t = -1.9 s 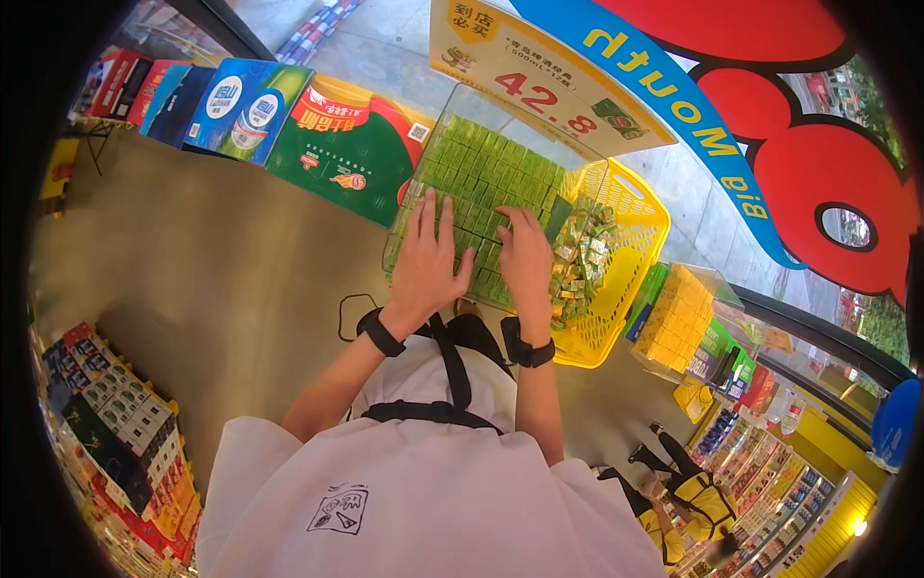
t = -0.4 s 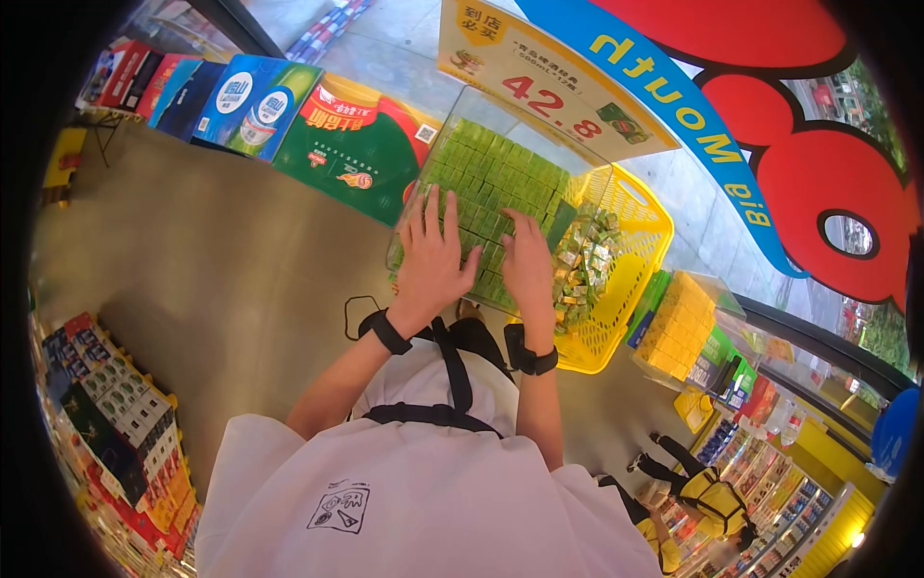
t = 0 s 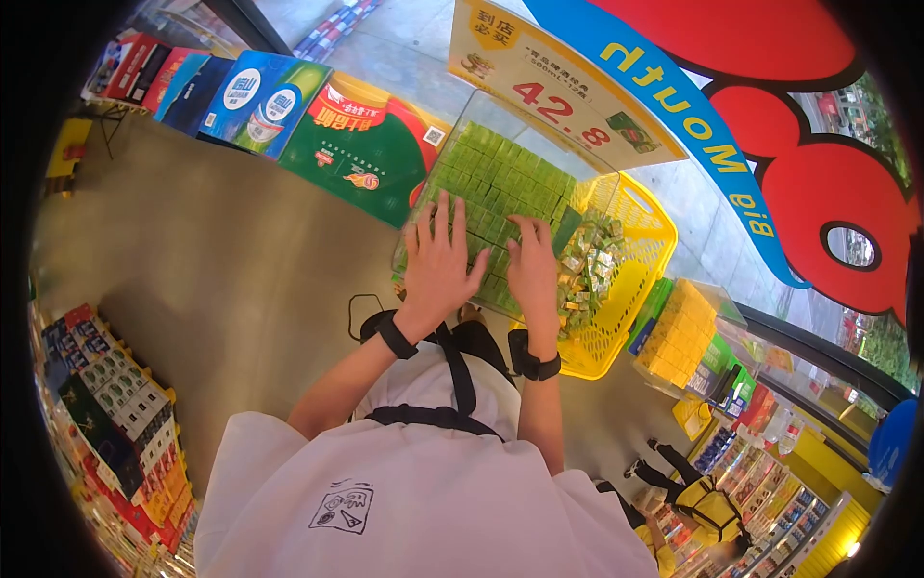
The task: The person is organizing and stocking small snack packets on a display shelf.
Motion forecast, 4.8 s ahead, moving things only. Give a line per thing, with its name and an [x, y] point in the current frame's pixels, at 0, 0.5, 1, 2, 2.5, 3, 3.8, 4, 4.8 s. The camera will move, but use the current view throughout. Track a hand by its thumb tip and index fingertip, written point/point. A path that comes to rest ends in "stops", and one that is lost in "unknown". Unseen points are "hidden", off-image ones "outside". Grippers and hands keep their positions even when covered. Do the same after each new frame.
left hand: [482, 246]/[456, 197] [480, 246]/[453, 203] [481, 246]/[454, 204] [524, 246]/[538, 223] [526, 247]/[535, 217] [528, 274]/[530, 241] [605, 334]/[617, 325] [572, 315]/[576, 307] [557, 299]/[552, 286]
right hand: [515, 241]/[515, 217] [508, 236]/[507, 211] [505, 243]/[529, 221] [614, 283]/[614, 272] [604, 285]/[606, 274] [606, 290]/[607, 278] [613, 309]/[615, 298] [591, 309]/[595, 294] [566, 298]/[571, 290]

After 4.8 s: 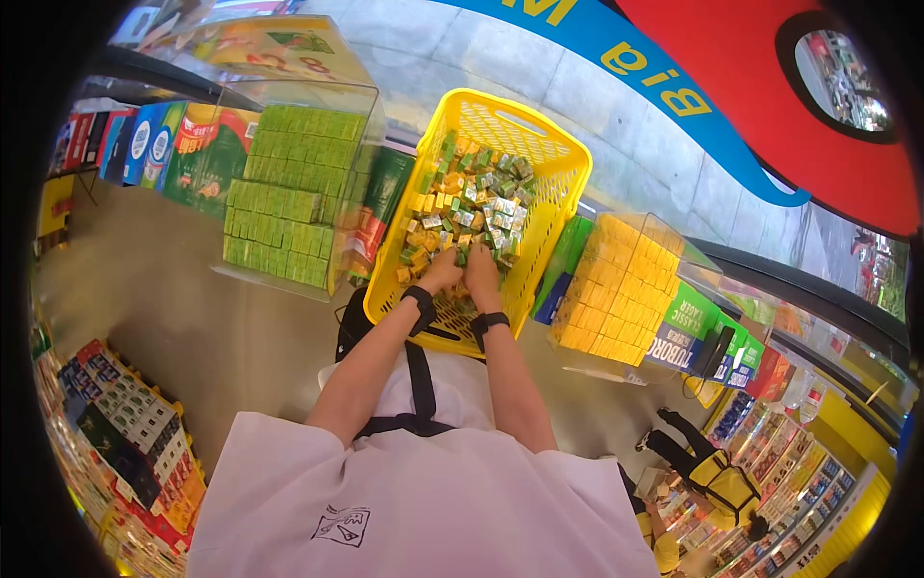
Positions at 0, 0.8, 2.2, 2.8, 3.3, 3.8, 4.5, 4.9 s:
bunch of small green snack packets: [462, 256] [458, 259] [433, 292] [379, 309] [279, 239] [300, 204] [309, 203] [313, 205]
left hand: [459, 264]/[457, 249] [458, 255]/[448, 247] [433, 290]/[434, 273] [391, 323]/[390, 285] [269, 243]/[282, 214] [292, 261]/[292, 215] [293, 254]/[295, 214] [297, 261]/[303, 220]
right hand: [468, 261]/[472, 250] [450, 264]/[464, 251] [434, 313]/[431, 275] [385, 344]/[383, 301] [280, 278]/[279, 226] [318, 206]/[313, 196] stops

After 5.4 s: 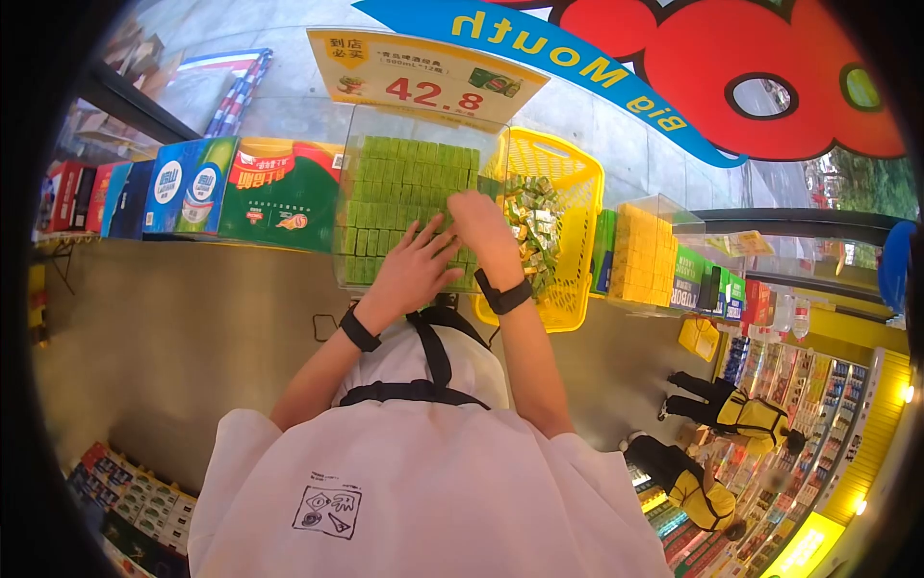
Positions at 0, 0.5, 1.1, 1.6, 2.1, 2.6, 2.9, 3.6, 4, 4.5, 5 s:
bunch of small green snack packets: hidden hidden hidden hidden hidden hidden [545, 247] [504, 252] [506, 251] [506, 247] [519, 248]
left hand: [458, 269]/[459, 239] [461, 271]/[464, 235] [547, 277]/[557, 261] [536, 274]/[548, 261] [525, 263]/[527, 251] [537, 260]/[545, 241] [543, 246]/[550, 233] [514, 254]/[506, 244] [519, 253]/[512, 242] stops
right hand: [454, 219]/[459, 212] [458, 221]/[458, 214] [560, 229]/[555, 214] [554, 262]/[554, 256] [545, 256]/[556, 237] [551, 247]/[553, 245] [558, 242]/[557, 232] [532, 253]/[540, 222] [535, 236]/[540, 214] [540, 231]/[538, 223] [526, 249]/[529, 238]

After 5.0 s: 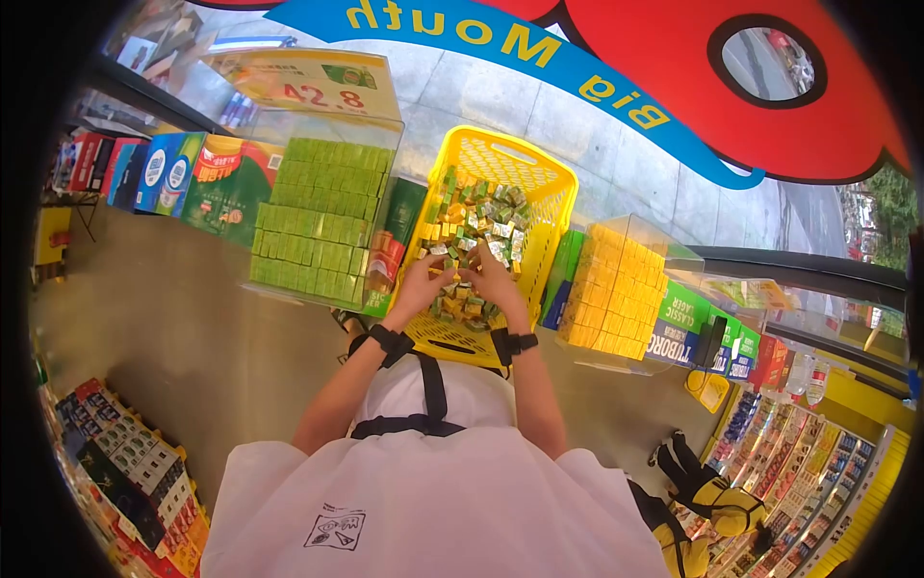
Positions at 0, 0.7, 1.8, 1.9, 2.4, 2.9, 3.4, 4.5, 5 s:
bunch of small green snack packets: [452, 264] [449, 286] [324, 260] [326, 258] [348, 224] stops
left hand: [453, 265]/[446, 251] [447, 294]/[444, 276] [338, 275]/[349, 245] [338, 272]/[349, 243] [330, 249]/[343, 220] [335, 262]/[345, 228] [340, 268]/[350, 231] stops
right hand: [458, 267]/[468, 254] [459, 284]/[455, 278] [327, 293]/[316, 254] [326, 289]/[317, 253] [358, 228]/[356, 225] [363, 226]/[364, 225] [364, 227]/[365, 229] [361, 245]/[369, 246] [359, 230]/[366, 226]

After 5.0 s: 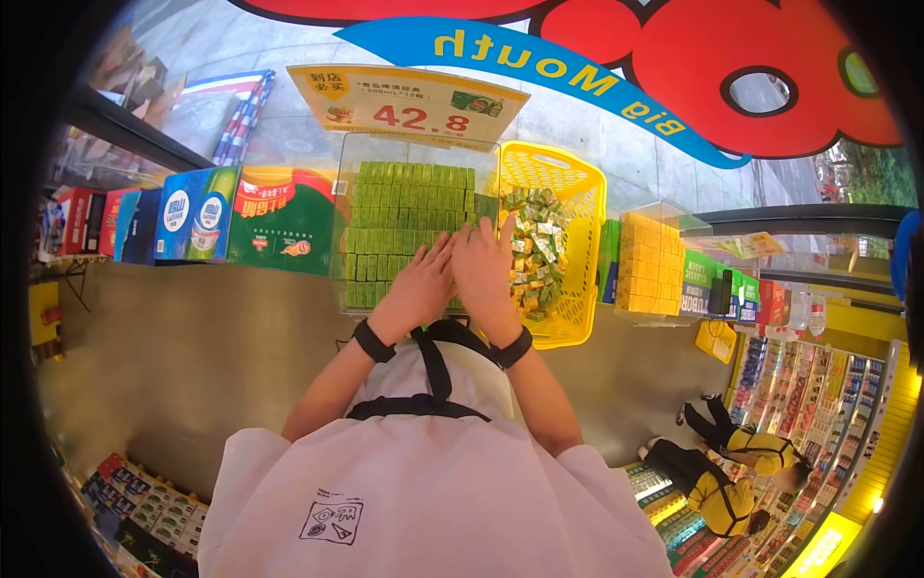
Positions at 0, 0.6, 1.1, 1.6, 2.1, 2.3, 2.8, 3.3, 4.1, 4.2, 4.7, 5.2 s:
bunch of small green snack packets: hidden hidden hidden hidden hidden hidden hidden [521, 263] [532, 270] [536, 271] [537, 278] [541, 282]
left hand: [453, 283]/[458, 242] [450, 286]/[450, 247] [511, 293]/[513, 282] [554, 296]/[556, 291] [523, 268]/[520, 256] [518, 270]/[516, 261] [522, 264]/[520, 258] [522, 263]/[516, 255] [525, 269]/[524, 257] [529, 270]/[527, 260] [536, 279]/[532, 262] [544, 285]/[536, 266]
right hand: [466, 242]/[468, 238] [462, 243]/[466, 243] [528, 263]/[530, 240] [555, 287]/[557, 280] [547, 252]/[551, 239] [544, 249]/[548, 238] [539, 246]/[544, 243] [538, 245]/[544, 244] [536, 279]/[540, 261] [537, 278]/[543, 262] [541, 288]/[548, 269] [543, 297]/[551, 272]

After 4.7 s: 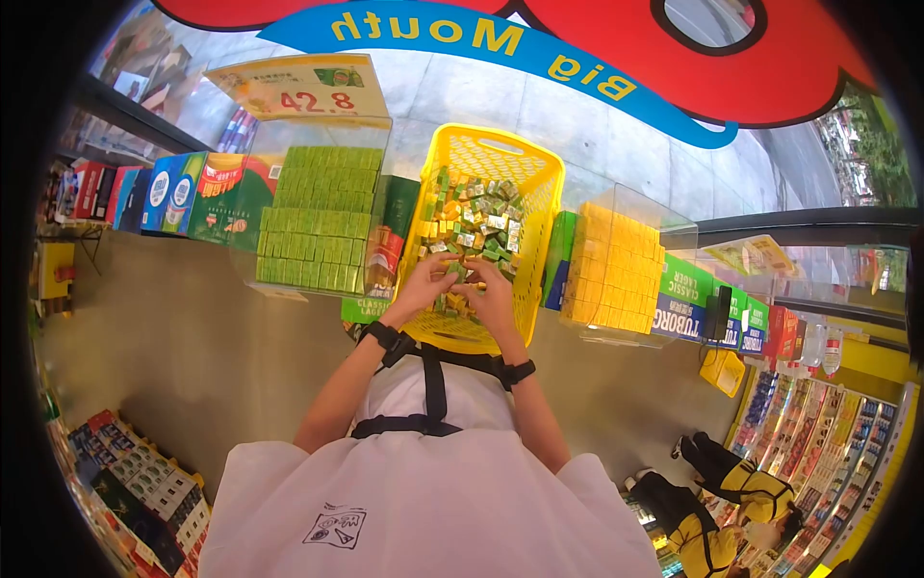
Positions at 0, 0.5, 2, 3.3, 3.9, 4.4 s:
bunch of small green snack packets: [458, 270] [459, 275] [294, 205] [284, 194] stops
left hand: [457, 272]/[460, 254] [463, 278]/[462, 258] [267, 231]/[266, 204] [289, 238]/[270, 205] [291, 235]/[277, 203] [296, 246]/[276, 209]
right hand: [457, 281]/[467, 261] [456, 291]/[467, 263] [283, 218]/[288, 184] [276, 189]/[275, 176] stops

